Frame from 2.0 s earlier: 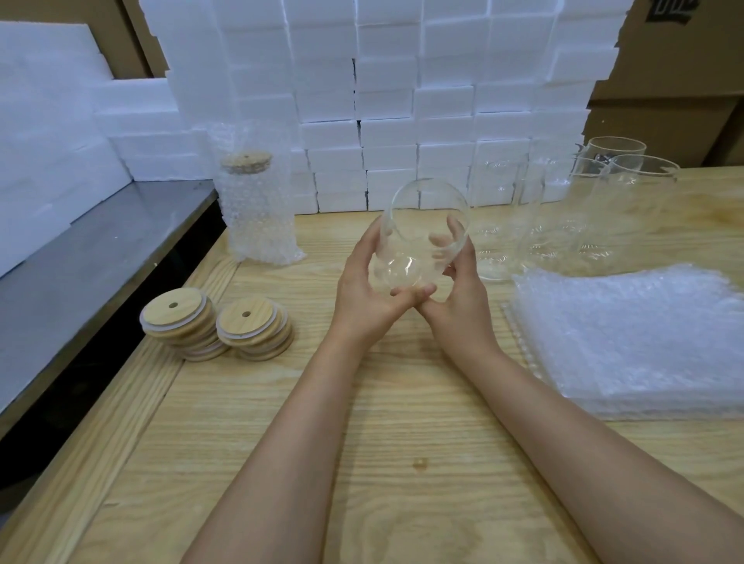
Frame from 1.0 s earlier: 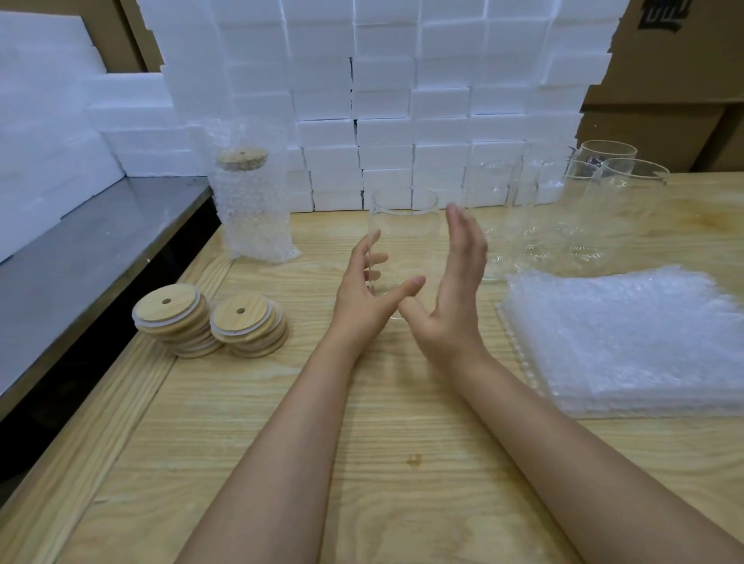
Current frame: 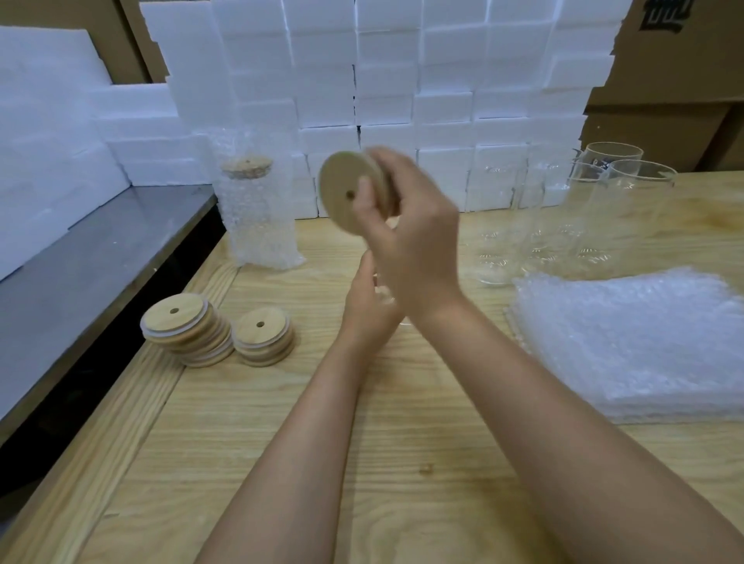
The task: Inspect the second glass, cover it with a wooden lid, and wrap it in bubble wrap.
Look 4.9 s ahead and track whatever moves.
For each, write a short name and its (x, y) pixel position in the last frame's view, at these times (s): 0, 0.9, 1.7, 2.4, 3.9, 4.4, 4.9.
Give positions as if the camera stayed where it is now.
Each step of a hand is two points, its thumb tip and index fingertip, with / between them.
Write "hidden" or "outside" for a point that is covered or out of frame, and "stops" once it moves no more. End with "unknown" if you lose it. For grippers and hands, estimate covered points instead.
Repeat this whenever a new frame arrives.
round wooden lid: (353, 193) (411, 199) stops
bubble wrap pouch: (639, 334) (639, 334) (639, 334) (607, 319) (448, 357) (447, 359) (451, 350)
left hand: (439, 283)/(385, 250) (428, 281)/(384, 234) (419, 278)/(373, 237) (367, 254)/(353, 247) (377, 279)/(384, 307) (408, 290)/(434, 258) (394, 294)/(397, 302)
right hand: (367, 179)/(373, 155) (413, 184)/(397, 186) (574, 202)/(579, 233) (614, 238)/(616, 248) (427, 292)/(436, 297) (424, 309)/(436, 315) (427, 221)/(441, 191)

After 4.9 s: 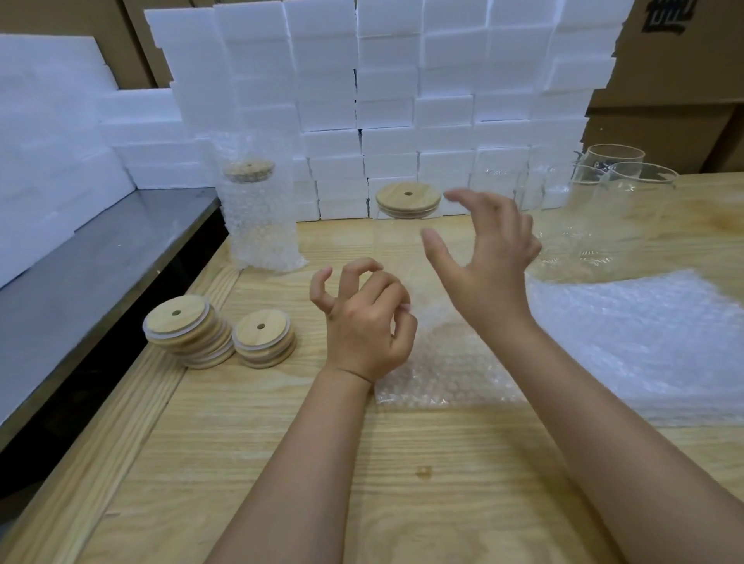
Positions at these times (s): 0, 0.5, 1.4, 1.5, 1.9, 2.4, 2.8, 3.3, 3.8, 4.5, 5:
clear drinking glass: (408, 247) (443, 227) (482, 197) (477, 202) (458, 191) (463, 219) (432, 257) (430, 242) (427, 256) (415, 260) (428, 271)
round wooden lid: (408, 197) (449, 172) (522, 125) (512, 128) (511, 132) (490, 142) (434, 181) (441, 162) (435, 179) (418, 190) (435, 205)
bubble wrap pouch: (448, 352) (447, 345) (458, 337) (458, 337) (458, 332) (457, 336) (441, 322) (433, 293) (429, 280) (420, 265) (437, 257)
left hand: (393, 296)/(397, 304) (396, 290)/(403, 300) (411, 291)/(408, 293) (412, 292)/(408, 294) (413, 290)/(408, 291) (426, 289)/(409, 287) (415, 250)/(395, 249) (445, 297)/(409, 248) (452, 295)/(392, 224) (433, 281)/(406, 253) (437, 297)/(418, 253)
right hand: (425, 224)/(440, 194) (416, 199)/(452, 160) (492, 139)/(527, 113) (483, 144)/(516, 115) (485, 138)/(511, 131) (460, 160)/(494, 128) (409, 203)/(437, 165) (410, 191)/(445, 153) (405, 204)/(441, 167) (402, 193)/(422, 169) (505, 167)/(493, 138)

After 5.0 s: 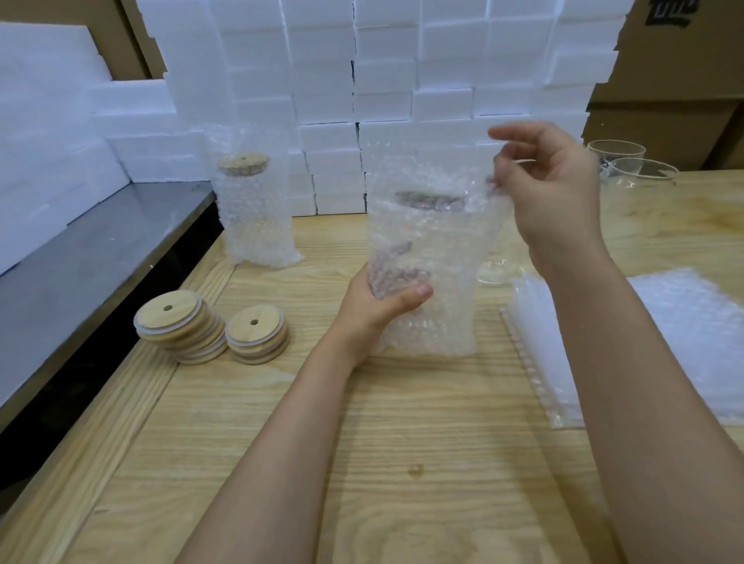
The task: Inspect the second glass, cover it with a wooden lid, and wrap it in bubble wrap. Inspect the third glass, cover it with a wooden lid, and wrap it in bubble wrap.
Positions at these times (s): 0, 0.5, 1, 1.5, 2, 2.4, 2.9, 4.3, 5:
clear drinking glass: (422, 267) (417, 265) (394, 247) (415, 240) (381, 258) (378, 261) (386, 259) (311, 209) (311, 209)
round wooden lid: (430, 200) (424, 194) (395, 181) (420, 178) (381, 192) (373, 194) (386, 205) (305, 159) (305, 159)
bubble wrap pouch: (428, 254) (424, 251) (392, 229) (417, 228) (381, 242) (379, 252) (388, 243) (313, 196) (313, 196)
left hand: (431, 294)/(414, 249) (433, 301)/(418, 250) (399, 271)/(396, 240) (394, 263)/(369, 246) (394, 264)/(377, 241) (396, 268)/(390, 253) (373, 266)/(348, 241) (337, 258)/(343, 288) (347, 261)/(357, 284)
right hand: (501, 162)/(490, 132) (465, 160)/(482, 149) (385, 272)/(393, 222) (390, 247)/(435, 216) (409, 269)/(410, 240) (390, 305)/(402, 230) (357, 296)/(410, 241) (369, 253)/(404, 211) (496, 209)/(503, 183)

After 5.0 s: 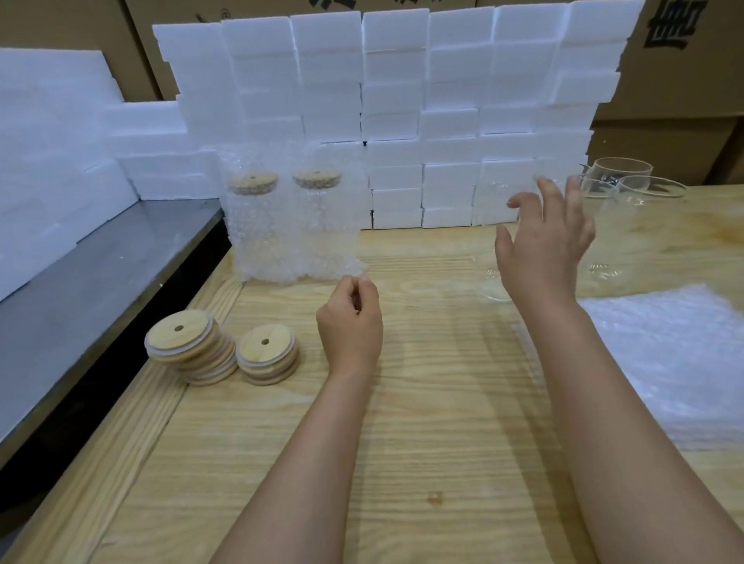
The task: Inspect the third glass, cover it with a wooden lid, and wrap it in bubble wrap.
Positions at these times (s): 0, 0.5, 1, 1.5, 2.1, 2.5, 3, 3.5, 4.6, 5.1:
clear drinking glass: (506, 241) (444, 253) (405, 261) (408, 269) (411, 281) (414, 288) (412, 287) (395, 273) (415, 286) (387, 269)
left hand: (358, 279)/(368, 302) (433, 298)/(384, 249) (425, 304)/(374, 250) (437, 312)/(382, 243) (418, 303)/(384, 247) (425, 306)/(396, 249) (421, 305)/(394, 251) (415, 296)/(363, 242) (424, 306)/(393, 250) (425, 296)/(364, 242)
right hand: (507, 226)/(514, 201) (429, 238)/(429, 221) (385, 287)/(444, 207) (391, 313)/(439, 255) (382, 302)/(432, 251) (391, 257)/(437, 254) (391, 246)/(433, 252) (368, 312)/(407, 240) (396, 244)/(435, 247) (405, 281)/(418, 243)

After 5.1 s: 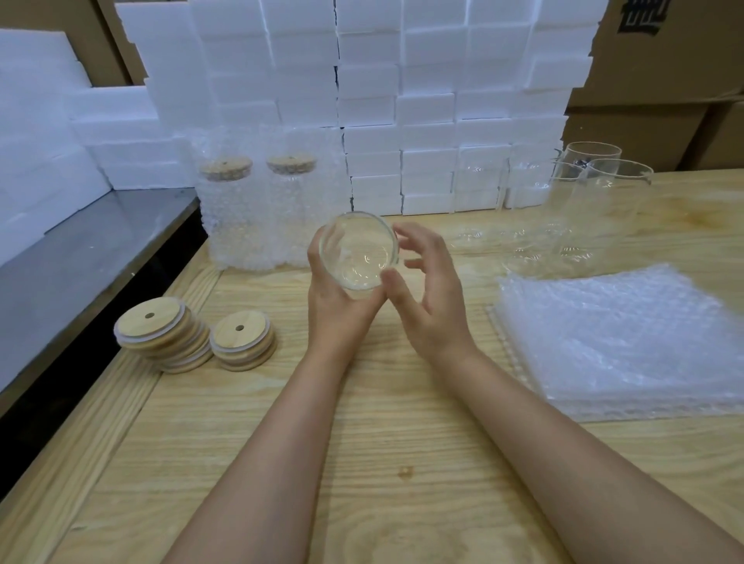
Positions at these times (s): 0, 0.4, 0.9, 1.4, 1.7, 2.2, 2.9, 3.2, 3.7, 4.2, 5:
clear drinking glass: (359, 252) (364, 238) (382, 236) (385, 265) (384, 269) (383, 266) (362, 258) (369, 258) (386, 261) stops
left hand: (399, 280)/(339, 227) (403, 274)/(334, 222) (342, 241)/(343, 215) (376, 249)/(356, 243) (370, 245)/(391, 253) (363, 245)/(384, 250) (323, 237)/(386, 246) (333, 234)/(393, 240) (355, 237)/(402, 244) (352, 241)/(408, 246) (338, 239)/(403, 252)
right hand: (375, 262)/(388, 225) (381, 287)/(402, 226) (388, 269)/(423, 218) (419, 238)/(403, 239) (413, 238)/(397, 232) (355, 274)/(388, 226) (377, 283)/(369, 215) (365, 302)/(369, 223) (352, 265)/(395, 226) (406, 232)/(395, 226) (427, 238)/(400, 229)

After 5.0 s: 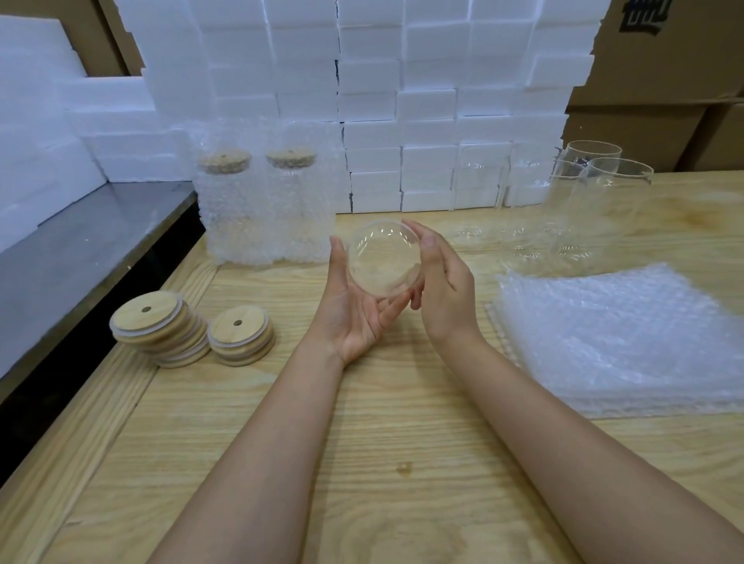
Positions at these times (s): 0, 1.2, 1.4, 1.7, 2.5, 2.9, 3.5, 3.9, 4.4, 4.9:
clear drinking glass: (384, 256) (397, 242) (394, 244) (383, 241) (389, 236) (387, 236) (390, 229) (389, 236) (377, 232) (389, 227)
left hand: (338, 234)/(403, 249) (383, 239)/(390, 246) (387, 255)/(393, 254) (384, 253)/(381, 252) (375, 237)/(382, 240) (379, 253)/(364, 239) (349, 240)/(353, 229) (373, 242)/(382, 255) (369, 248)/(356, 240) (353, 238)/(366, 241)
right hand: (427, 234)/(401, 224) (439, 255)/(420, 269) (438, 260)/(412, 271) (418, 249)/(424, 258) (428, 254)/(410, 265) (430, 254)/(423, 252) (402, 256)/(411, 253) (417, 260)/(393, 266) (374, 261)/(407, 253) (426, 254)/(391, 263)

